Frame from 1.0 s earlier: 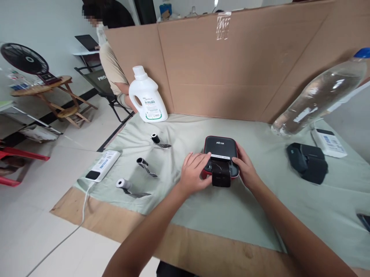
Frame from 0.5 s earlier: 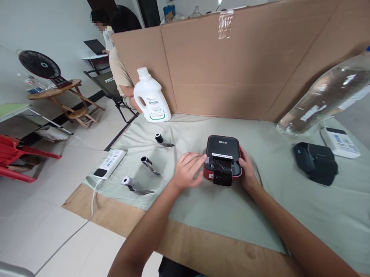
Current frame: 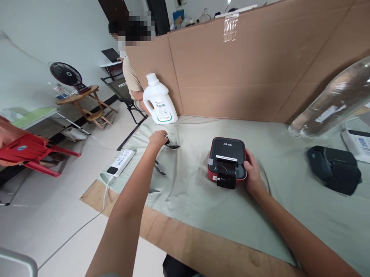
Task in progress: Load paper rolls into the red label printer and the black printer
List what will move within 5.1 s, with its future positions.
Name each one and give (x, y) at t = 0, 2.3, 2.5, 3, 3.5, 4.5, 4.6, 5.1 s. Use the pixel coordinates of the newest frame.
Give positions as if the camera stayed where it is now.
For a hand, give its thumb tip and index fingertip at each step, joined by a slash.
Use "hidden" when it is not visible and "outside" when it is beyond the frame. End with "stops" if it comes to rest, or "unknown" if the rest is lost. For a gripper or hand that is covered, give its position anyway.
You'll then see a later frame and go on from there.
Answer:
red label printer with black lid: (227, 160) (159, 129) (160, 129) stops
black portable printer: (334, 168) (334, 168) (334, 168) (334, 168) (331, 168) (214, 170) (215, 168) (216, 162)
thick black paper roll with white core: (166, 140) (155, 161) stops
left hand: (165, 139)/(166, 135) (150, 126)/(150, 130) (151, 127)/(151, 131) (148, 137)/(147, 132) (143, 174)/(141, 163) (204, 163)/(210, 151) (205, 163)/(213, 150) (205, 166)/(213, 154)

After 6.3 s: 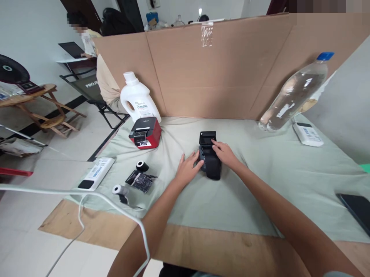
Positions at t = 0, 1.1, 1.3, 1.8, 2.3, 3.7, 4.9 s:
black portable printer: (210, 159) (205, 153) (206, 156) (205, 157) hidden hidden (211, 157)
thin roll of scuffed black paper: (132, 178) (132, 178) (132, 178) (131, 179) (189, 148) (208, 152) (211, 156)
slim roll of matte black paper: (212, 158) (154, 150) (150, 158) stops
right hand: (215, 145)/(209, 141) (153, 151)/(152, 149) (148, 158)/(148, 154) (132, 176)/(129, 180) (191, 154)/(189, 146) (214, 151)/(210, 150) (215, 142)/(209, 137)

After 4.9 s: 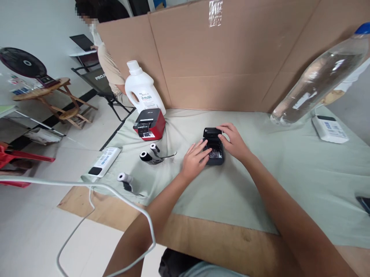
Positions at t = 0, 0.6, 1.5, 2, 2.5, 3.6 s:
black portable printer: (213, 150) (213, 152) (211, 148) (305, 146) stops
thick black paper roll with white core: (145, 156) (145, 156) (145, 156) (145, 156) (145, 156) (143, 166)
slim roll of matte black paper: (154, 148) (154, 148) (154, 148) (154, 148) hidden (148, 159)
left hand: (207, 155)/(212, 150) (201, 152)/(207, 139) (197, 157)/(199, 142) (201, 158)/(204, 150) (173, 145)/(177, 138) (147, 162)/(146, 157)
right hand: (219, 135)/(213, 130) (216, 145)/(215, 137) (204, 158)/(218, 147) (294, 152)/(309, 148) (306, 150)/(338, 145) (302, 147)/(330, 147)

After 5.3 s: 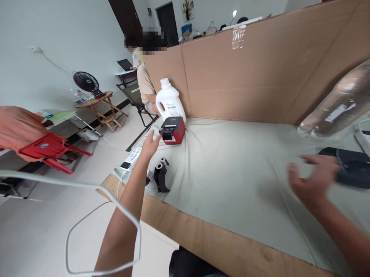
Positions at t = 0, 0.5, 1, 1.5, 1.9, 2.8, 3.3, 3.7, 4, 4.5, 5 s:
red label printer with black lid: (173, 130) (173, 130) (173, 130) (213, 136) (230, 152) (230, 152) (230, 153) (230, 153) (230, 152) (228, 151) (229, 145)
slim roll of glossy black paper: hidden hidden hidden hidden hidden (229, 162) (229, 162) (229, 162) (227, 157) (223, 133) (168, 138)
left hand: (160, 136)/(156, 131) (163, 130)/(166, 126) (163, 130)/(165, 129) (198, 139)/(200, 133) (214, 157)/(213, 149) (213, 158)/(216, 157) (212, 157)/(216, 158) (212, 158)/(217, 154) (213, 159)/(217, 153) (213, 159)/(217, 153) (215, 163)/(218, 159)
right hand: (269, 164)/(274, 156) (182, 137)/(180, 124) (173, 141)/(183, 126) (215, 152)/(229, 131) (233, 169)/(246, 149) (232, 169)/(247, 147) (234, 170)/(247, 148) (247, 155)/(238, 150) (229, 152)/(227, 153) (227, 129)/(223, 127) (170, 136)/(164, 133)

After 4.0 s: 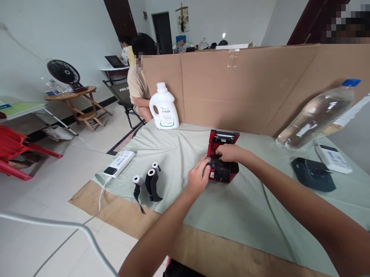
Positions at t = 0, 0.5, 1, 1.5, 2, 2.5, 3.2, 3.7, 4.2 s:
slim roll of matte black paper: (156, 167) (156, 167) (156, 167) (156, 167) (155, 166) (200, 147) (218, 159) (220, 161) (222, 169)
slim roll of glossy black paper: (220, 164) (220, 142) (162, 142) (160, 152) stops
left hand: (207, 165)/(211, 160) (207, 166)/(211, 160) (208, 169)/(211, 165) (211, 170)/(212, 158) (209, 166)/(212, 159) (207, 167)/(210, 160) (210, 170)/(213, 161) (211, 173)/(219, 167) (213, 176)/(224, 172)
right hand: (221, 159)/(219, 160) (222, 138)/(218, 135) (164, 141)/(158, 137) (151, 154)/(150, 156) (155, 163)/(155, 162) (206, 146)/(207, 141) (224, 154)/(218, 151) (226, 149)/(226, 152) (233, 151)/(232, 153)

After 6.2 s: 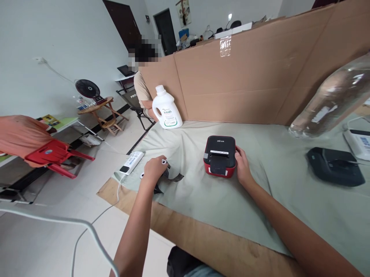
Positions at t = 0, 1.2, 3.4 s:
red label printer with black lid: (220, 156) (165, 135) (169, 135)
left hand: (165, 163)/(166, 158) (159, 132)/(159, 132) unknown
right hand: (236, 152)/(233, 145) (165, 142)/(169, 127) unknown

